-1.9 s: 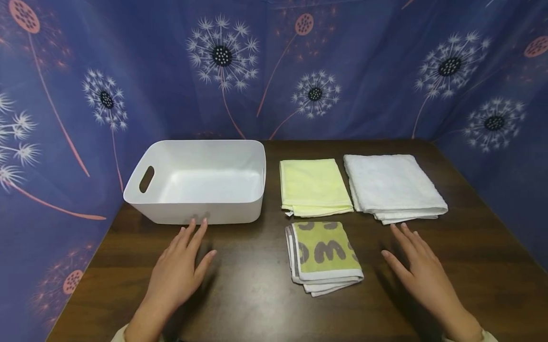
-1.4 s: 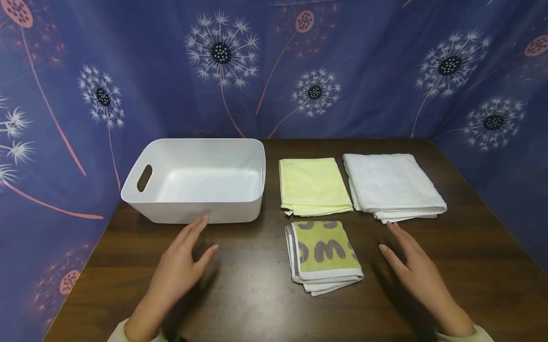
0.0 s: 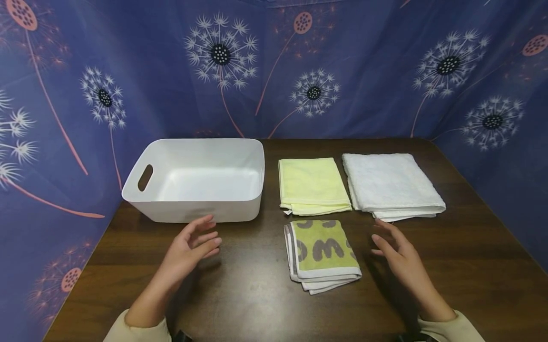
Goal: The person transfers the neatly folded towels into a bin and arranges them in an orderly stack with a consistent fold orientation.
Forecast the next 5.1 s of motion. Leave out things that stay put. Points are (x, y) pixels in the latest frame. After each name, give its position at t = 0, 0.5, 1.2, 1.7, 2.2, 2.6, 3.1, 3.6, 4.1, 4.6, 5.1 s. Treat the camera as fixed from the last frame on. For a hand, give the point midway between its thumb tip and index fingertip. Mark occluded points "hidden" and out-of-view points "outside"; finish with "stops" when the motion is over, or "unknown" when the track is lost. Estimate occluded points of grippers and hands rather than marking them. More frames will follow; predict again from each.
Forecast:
left hand: (220, 231) (226, 230) (232, 228) (239, 231) (243, 233) (250, 233) (260, 231) (267, 234) (272, 236) (280, 238) (284, 239)
right hand: (381, 229) (377, 229) (373, 228) (372, 228) (369, 229) (368, 229) (367, 228) (367, 227) (364, 228) stops

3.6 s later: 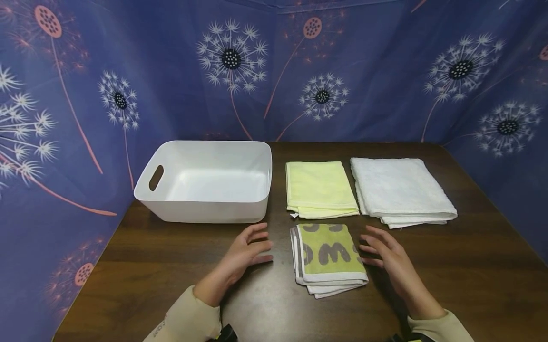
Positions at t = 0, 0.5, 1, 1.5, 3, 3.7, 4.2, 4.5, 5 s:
green patterned folded towel: (328, 256) (328, 256) (328, 256) (328, 256) (328, 254) (327, 249) (328, 246) (329, 245) (327, 241)
left hand: (273, 236) (278, 238) (286, 240) (290, 241) (302, 240) (302, 234) (302, 230) (303, 228) (302, 224)
right hand: (374, 232) (371, 233) (371, 233) (369, 234) (354, 243) (356, 239) (357, 237) (358, 234) (358, 232)

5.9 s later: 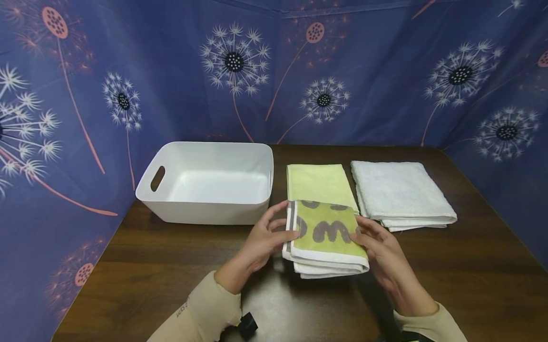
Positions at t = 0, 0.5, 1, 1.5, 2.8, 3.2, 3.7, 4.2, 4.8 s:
green patterned folded towel: (325, 237) (322, 232) (320, 230) (318, 226) (312, 218) (309, 215) (303, 210) (297, 207) (293, 205)
left hand: (298, 218) (295, 213) (292, 210) (291, 207) (284, 199) (281, 195) (274, 191) (269, 189) (266, 186)
right hand: (357, 228) (355, 223) (353, 220) (351, 215) (345, 207) (343, 204) (336, 197) (332, 194) (329, 192)

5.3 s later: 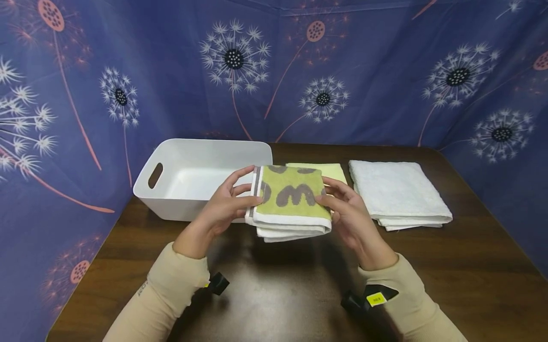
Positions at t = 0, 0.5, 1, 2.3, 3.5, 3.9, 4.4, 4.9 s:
green patterned folded towel: (289, 201) (284, 199) (280, 198) (274, 191) (260, 184) (255, 180) (251, 177) (247, 172)
left hand: (262, 183) (258, 180) (254, 178) (248, 173) (235, 165) (230, 162) (226, 158) (223, 153)
right hand: (323, 189) (319, 187) (316, 185) (311, 178) (296, 170) (291, 167) (286, 163) (283, 158)

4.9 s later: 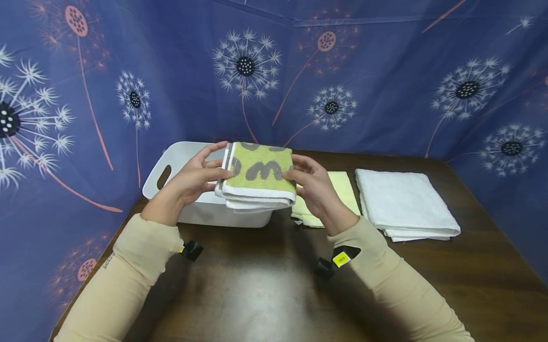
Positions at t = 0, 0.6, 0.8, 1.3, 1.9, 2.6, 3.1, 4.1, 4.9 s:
green patterned folded towel: (256, 177) (250, 173) (248, 172) (244, 168) (238, 164) (231, 161) (227, 159) (225, 163) (222, 167)
left hand: (233, 157) (228, 154) (227, 153) (222, 150) (216, 145) (210, 143) (208, 143) (208, 148) (206, 154)
right hand: (292, 164) (285, 161) (284, 160) (278, 157) (271, 155) (264, 153) (259, 151) (254, 156) (249, 162)

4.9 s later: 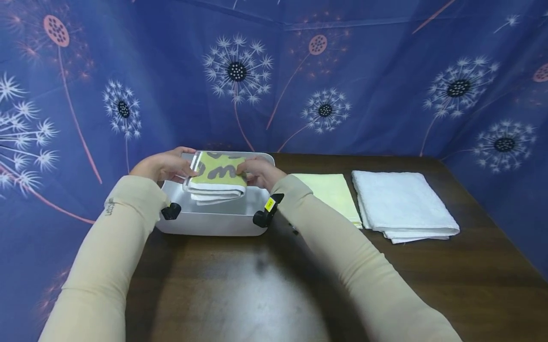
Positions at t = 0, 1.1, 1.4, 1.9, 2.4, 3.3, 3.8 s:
green patterned folded towel: (216, 175) (223, 193) stops
left hand: (199, 161) (201, 165) (203, 162) (206, 158) (218, 152) (241, 143) (252, 141)
right hand: (243, 169) (244, 170) (246, 167) (253, 160) (257, 157) (278, 149) (289, 146)

